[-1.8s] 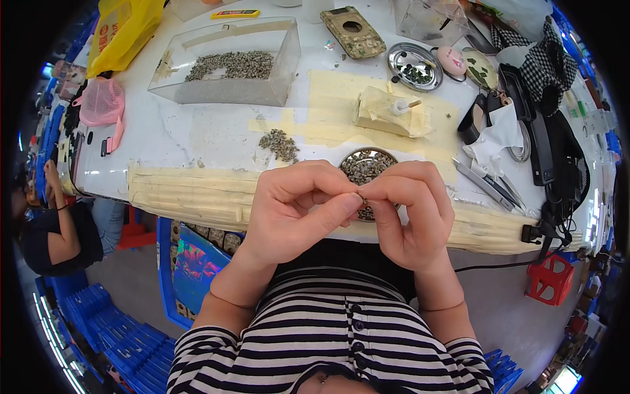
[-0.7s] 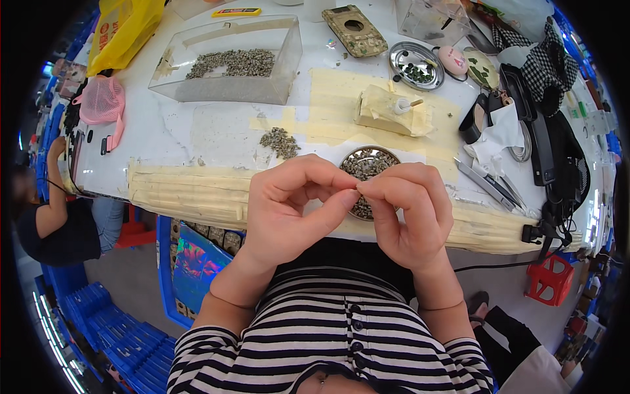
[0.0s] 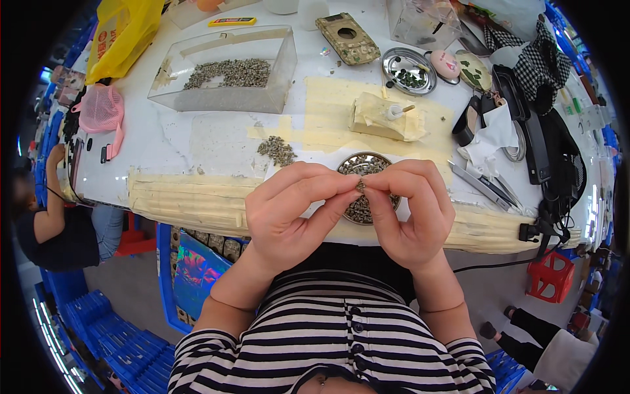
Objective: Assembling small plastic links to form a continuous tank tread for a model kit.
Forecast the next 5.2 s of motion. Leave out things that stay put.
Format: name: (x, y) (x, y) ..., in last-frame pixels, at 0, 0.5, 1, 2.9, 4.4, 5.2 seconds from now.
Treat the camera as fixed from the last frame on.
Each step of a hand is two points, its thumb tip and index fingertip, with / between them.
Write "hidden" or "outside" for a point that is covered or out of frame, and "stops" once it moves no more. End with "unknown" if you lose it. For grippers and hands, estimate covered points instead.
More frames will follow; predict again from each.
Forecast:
small tank tread link segment: (360, 185) (354, 158) (347, 162) hidden (354, 172) (360, 177)
needle glue applicator with tan handle: (405, 109) (405, 109) (418, 118) (385, 151) (405, 113) (405, 113)
left hand: (347, 192)/(352, 176) (342, 164)/(344, 151) (337, 166)/(336, 152) unknown
right hand: (362, 184)/(370, 176) (431, 124)/(433, 110) (421, 124)/(432, 119) (392, 146)/(402, 147) (365, 171)/(364, 168) (360, 186)/(361, 171)

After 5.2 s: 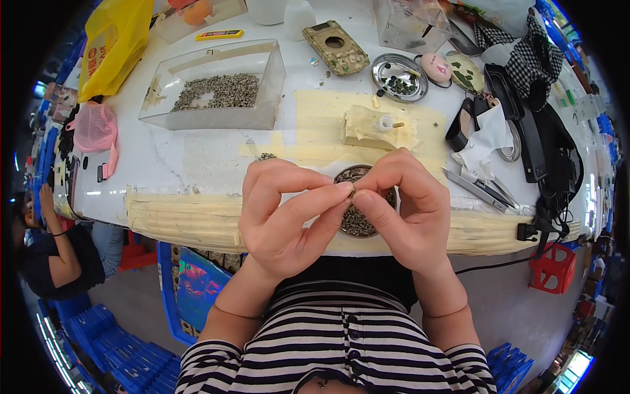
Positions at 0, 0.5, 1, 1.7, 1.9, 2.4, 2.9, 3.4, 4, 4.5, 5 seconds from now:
small tank tread link segment: (352, 193) (348, 188) (349, 187) (348, 185) (354, 192) (359, 208) (353, 199) (349, 189) (349, 191) (348, 191) (355, 200)
left hand: (340, 197)/(345, 184) (337, 193)/(342, 183) (337, 193)/(339, 182) (339, 193)/(339, 180) (340, 199)/(345, 187) (344, 208)/(355, 197) (339, 202)/(347, 190) (337, 196)/(343, 185) unknown
right hand: (352, 201)/(353, 187) (353, 202)/(351, 180) (354, 204)/(357, 186) (355, 204)/(356, 185) (351, 202)/(352, 186) (350, 212)/(352, 199) (346, 212)/(347, 192) (351, 207)/(355, 184) (361, 208)/(360, 192) (363, 215)/(365, 197) (348, 213)/(346, 198)

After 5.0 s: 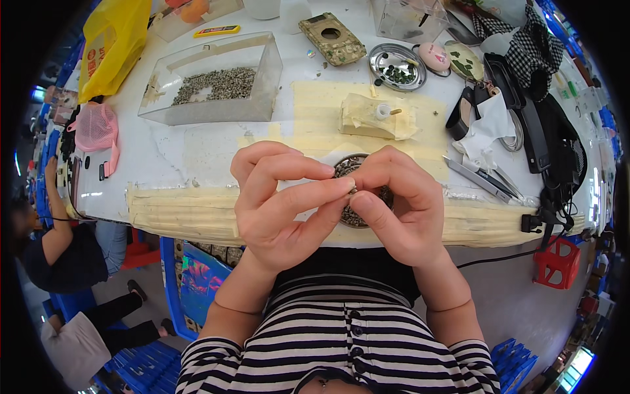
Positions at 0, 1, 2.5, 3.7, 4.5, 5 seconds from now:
small tank tread link segment: (353, 189) (353, 188) (332, 177) stops
needle glue applicator with tan handle: (392, 112) (392, 112) (392, 112) (376, 165) stops
left hand: (340, 193)/(346, 181) (341, 195)/(345, 183) (326, 183)/(327, 172) (324, 186)/(321, 173) (326, 186)/(326, 175) (328, 186)/(327, 174)
right hand: (346, 202)/(344, 186) (355, 185)/(356, 187) (419, 120)/(423, 105) (387, 157)/(393, 154) (383, 154)/(390, 151) (389, 152)/(396, 152)

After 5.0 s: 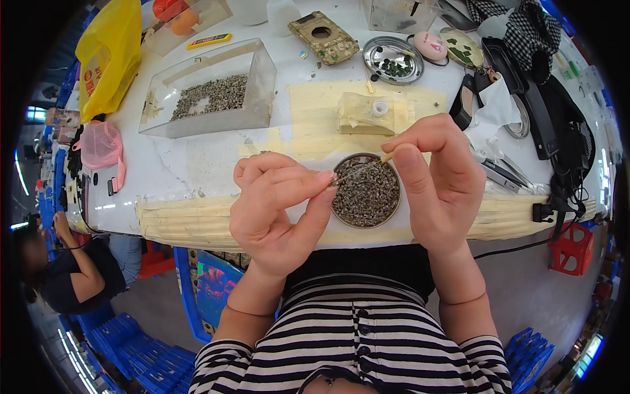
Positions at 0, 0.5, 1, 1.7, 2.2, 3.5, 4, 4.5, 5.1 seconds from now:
small tank tread link segment: (335, 181) (331, 182) (338, 185) (348, 186) (339, 182) (349, 182) (350, 185) (342, 181) (350, 180)
needle glue applicator with tan handle: (377, 163) (393, 106) stops
left hand: (330, 189)/(327, 178) (328, 191)/(323, 178) (330, 190)/(330, 180) (336, 194)/(338, 184) (331, 190)/(332, 179) (335, 189)/(335, 180) (337, 190)/(339, 180) (338, 187)/(335, 175) (339, 184)/(342, 173)
right hand: (387, 151)/(395, 150) (406, 104)/(415, 98) (344, 190)/(348, 180) (344, 195)/(341, 187) (346, 197)/(344, 175) (355, 191)/(360, 181) (347, 195)/(347, 175) (349, 194)/(348, 176) (356, 188)/(357, 172)

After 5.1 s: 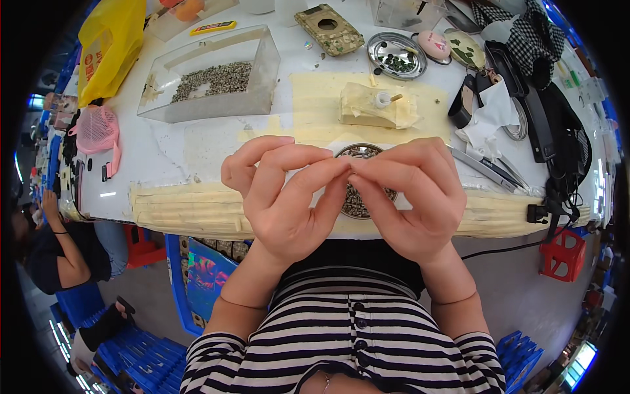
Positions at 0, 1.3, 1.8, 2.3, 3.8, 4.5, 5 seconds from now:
right hand: (356, 177)/(359, 160) (354, 181)/(357, 156) (360, 177)/(363, 166) (355, 178)/(359, 160) (355, 176)/(361, 162) (368, 168)/(370, 165) (366, 169)/(371, 167)

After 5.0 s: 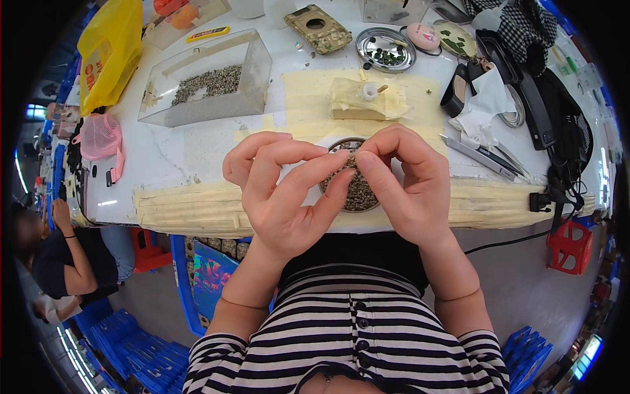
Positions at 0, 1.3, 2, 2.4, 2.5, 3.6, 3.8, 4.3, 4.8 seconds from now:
small tank tread link segment: (351, 161) (344, 161) (347, 162) (347, 162) (348, 161) (337, 160) stops
needle glue applicator with tan handle: (379, 91) (379, 91) (379, 91) (379, 91) (379, 91) (384, 87) (394, 119) (377, 143) (374, 143)
left hand: (335, 168)/(340, 158) (335, 169)/(336, 157) (339, 170)/(338, 160) (334, 170)/(335, 159) (332, 169)/(334, 159) stops
right hand: (357, 161)/(362, 159) (358, 178)/(357, 170) (365, 157)/(360, 163) (367, 153)/(357, 157) (364, 153)/(354, 157) (398, 95)/(404, 87) (409, 117)/(419, 114) (385, 134)/(393, 133) (383, 133)/(392, 135)

